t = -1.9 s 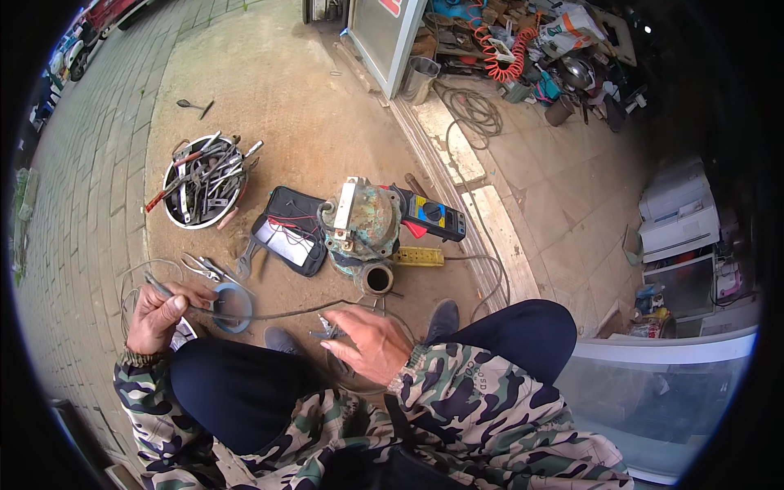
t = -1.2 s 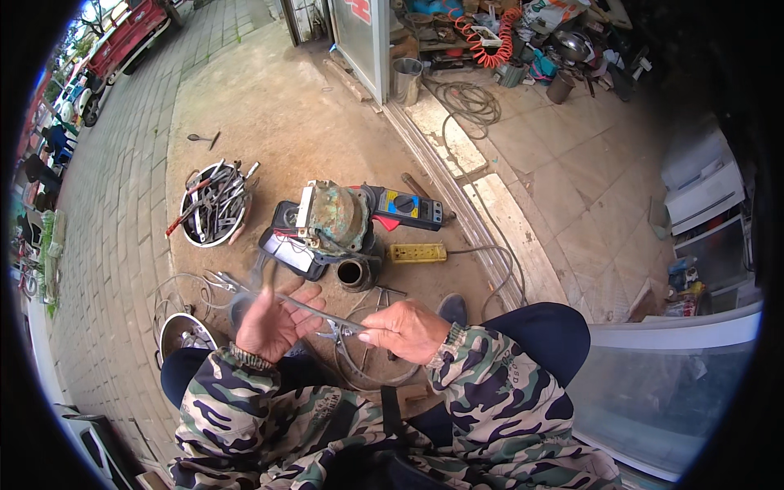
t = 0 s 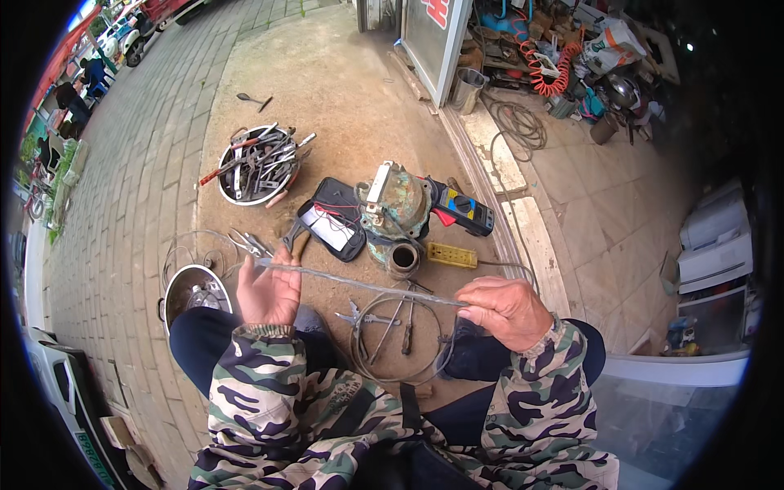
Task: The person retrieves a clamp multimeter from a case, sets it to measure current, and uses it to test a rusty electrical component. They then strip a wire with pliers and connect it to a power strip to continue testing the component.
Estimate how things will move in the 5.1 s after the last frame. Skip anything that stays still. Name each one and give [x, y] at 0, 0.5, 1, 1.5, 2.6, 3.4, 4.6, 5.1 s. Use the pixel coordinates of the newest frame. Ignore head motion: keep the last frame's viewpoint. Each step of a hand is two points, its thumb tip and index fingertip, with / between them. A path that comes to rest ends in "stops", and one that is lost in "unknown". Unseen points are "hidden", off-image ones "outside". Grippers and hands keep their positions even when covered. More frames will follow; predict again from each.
grey power cord with plug: [368, 287] [385, 309] [393, 284] [419, 321] [469, 275] [474, 317] [509, 312] [555, 288]
left hand: [249, 254]/[276, 244] [353, 301]/[368, 297] [259, 262]/[275, 251] [382, 301]/[396, 291] [388, 313]/[385, 307] [440, 317]/[442, 311] [392, 303]/[380, 270] [384, 299]/[374, 276]
right hand: [461, 317]/[459, 304] [416, 323]/[422, 281] [525, 312]/[522, 301] [460, 340]/[459, 328] [535, 288]/[532, 283] [605, 274]/[606, 262] [583, 317]/[573, 298] [636, 292]/[628, 282]

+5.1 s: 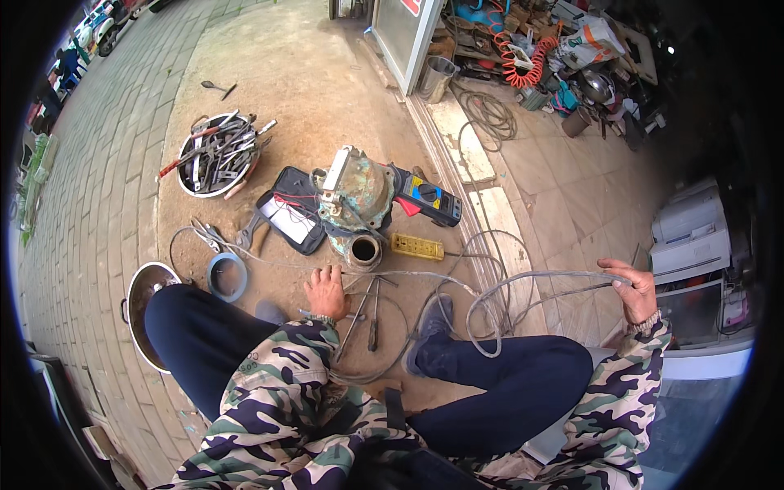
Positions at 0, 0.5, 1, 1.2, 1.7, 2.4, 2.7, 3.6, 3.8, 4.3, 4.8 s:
grey power cord with plug: [527, 279] [478, 302] [462, 283] [492, 273] [451, 302] [458, 320] [461, 299] [479, 277] [486, 274] [521, 262] [529, 255]
left hand: [346, 294]/[335, 269] [407, 311]/[385, 316] [397, 294]/[405, 272] [377, 299]/[380, 288] [425, 314]/[429, 289] [438, 325]/[440, 317] [418, 310]/[419, 302] [456, 289]/[457, 280] [462, 284]/[467, 279] [403, 267]/[402, 268] [393, 249]/[390, 255]
right hand: [614, 284]/[605, 273] [589, 274]/[595, 241] [520, 281]/[508, 278] [602, 257]/[604, 241] [479, 308]/[483, 303] [465, 325]/[456, 284] [497, 304]/[495, 302] [450, 310]/[463, 305] [456, 314]/[470, 307] [512, 297]/[521, 288] [523, 305]/[533, 296]

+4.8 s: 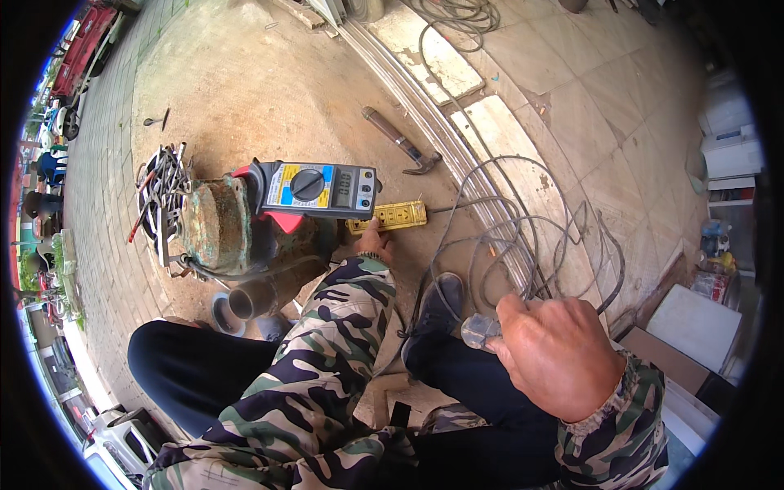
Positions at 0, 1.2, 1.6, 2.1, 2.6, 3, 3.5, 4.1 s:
grey power cord with plug: [514, 245] [494, 285] [475, 268] [488, 294] [485, 309] [480, 331] [503, 368] [520, 253]
yellow power strip: [390, 217] [380, 246] [382, 253] [386, 286] [391, 262] [380, 261] stops
left hand: [372, 216]/[375, 221] [362, 240]/[360, 239] [379, 255]/[376, 255] [380, 282]/[384, 275] [385, 253]/[379, 242] [382, 302]/[378, 297] [176, 270]/[177, 254] [203, 225]/[181, 190]
right hand: [499, 346]/[519, 328] [531, 331]/[553, 318] [527, 262]/[550, 253] [536, 297]/[560, 289] [536, 312]/[559, 304] [522, 282]/[544, 262] [658, 189]/[644, 192] [454, 280]/[461, 283]

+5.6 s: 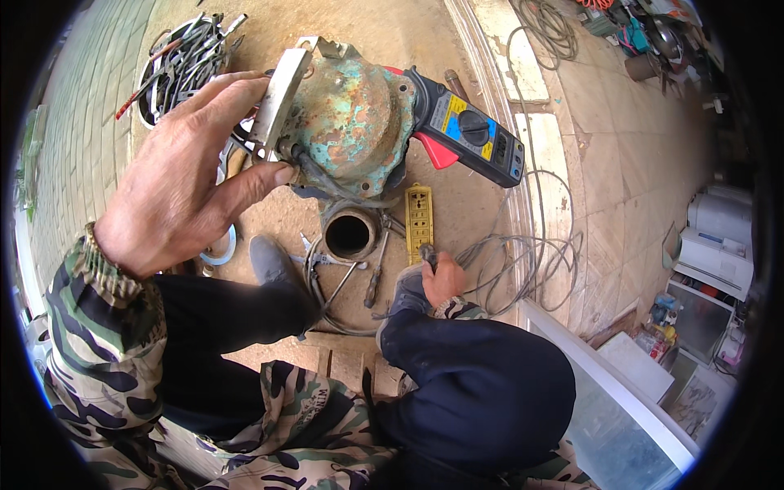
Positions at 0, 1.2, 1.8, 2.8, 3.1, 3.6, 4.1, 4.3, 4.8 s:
grey power cord with plug: [514, 263] [525, 252] stops
left hand: [281, 172]/[269, 86] [272, 174]/[267, 103] [281, 187]/[272, 105] [276, 189]/[268, 101] [279, 190]/[271, 101] [269, 185]/[266, 109] [280, 192]/[273, 99] stops
right hand: [425, 263]/[438, 262] [409, 256]/[413, 258] [405, 258]/[411, 260] [404, 259]/[409, 260] [405, 258]/[413, 258] [407, 259]/[412, 260] [401, 257]/[405, 259] [401, 257]/[405, 259] [410, 257]/[415, 258]

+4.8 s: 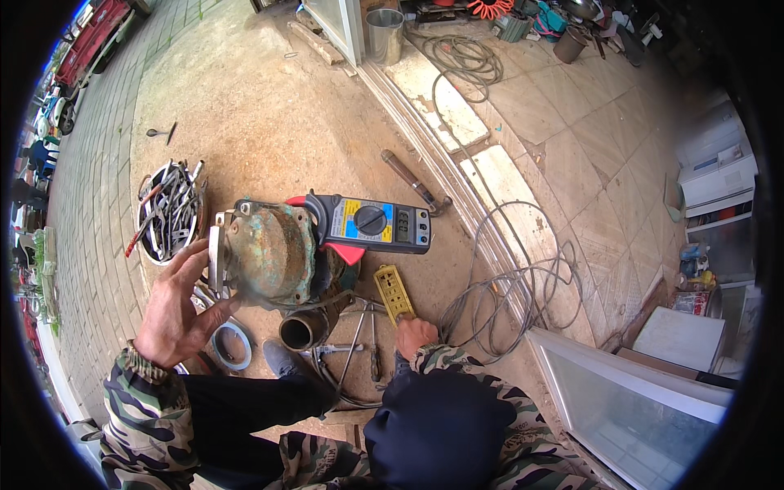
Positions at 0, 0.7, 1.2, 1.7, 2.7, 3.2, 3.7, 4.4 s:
grey power cord with plug: [512, 284] [512, 284] [512, 284] [510, 284] [420, 338] stops
rusty green pump cover with handle: [266, 252] [265, 251] [265, 251] [267, 253] [289, 245] [280, 248] [282, 248] [259, 249]
clamp multimeter with red jaws: [370, 220] [370, 220] [370, 220] [370, 220] [370, 220] [370, 220] [353, 214] [349, 216]
left hand: [243, 310]/[220, 251] [239, 309]/[221, 250] [240, 308]/[220, 249] [236, 307]/[219, 250] [276, 244]/[257, 236] [261, 246]/[242, 252] [257, 249]/[245, 257] [216, 261]/[234, 236]
right hand: [401, 327]/[407, 327] [400, 328]/[406, 328] [399, 328]/[406, 327] [413, 332]/[425, 326] outside [363, 202]/[383, 188] [360, 261]/[359, 179] [355, 260]/[365, 191]

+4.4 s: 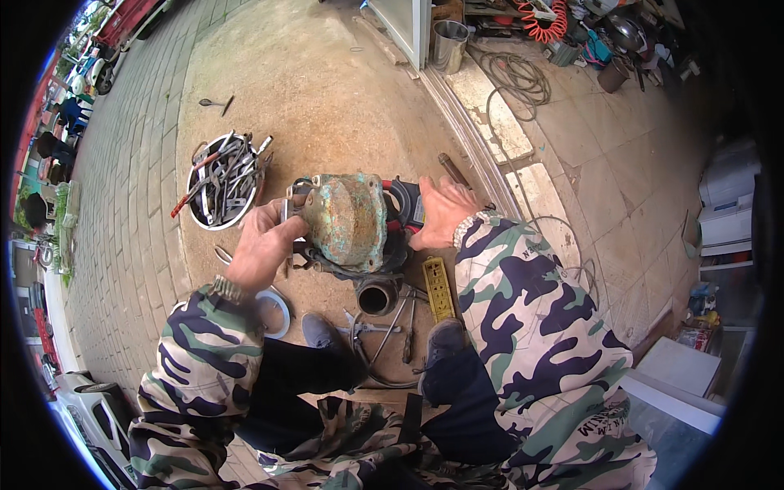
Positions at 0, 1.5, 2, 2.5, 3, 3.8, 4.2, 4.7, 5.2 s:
rusty green pump cover with handle: [343, 222] [298, 234] [294, 234] stops
clamp multimeter with red jaws: [419, 206] [410, 192] [437, 186] [423, 197] [417, 195] [425, 201] [423, 200] [418, 201] [412, 199]
left hand: [302, 226]/[318, 208] [264, 241]/[280, 225] [262, 243]/[258, 248] [258, 246]/[253, 252] [256, 249]/[271, 235] [258, 244]/[256, 245] stops
right hand: [420, 244]/[433, 187] [420, 215]/[420, 155] [445, 212]/[448, 151] [429, 225]/[439, 172] [423, 226]/[431, 167] [434, 229]/[440, 166] [434, 228]/[439, 165] [429, 227]/[430, 168] [425, 218]/[413, 158]

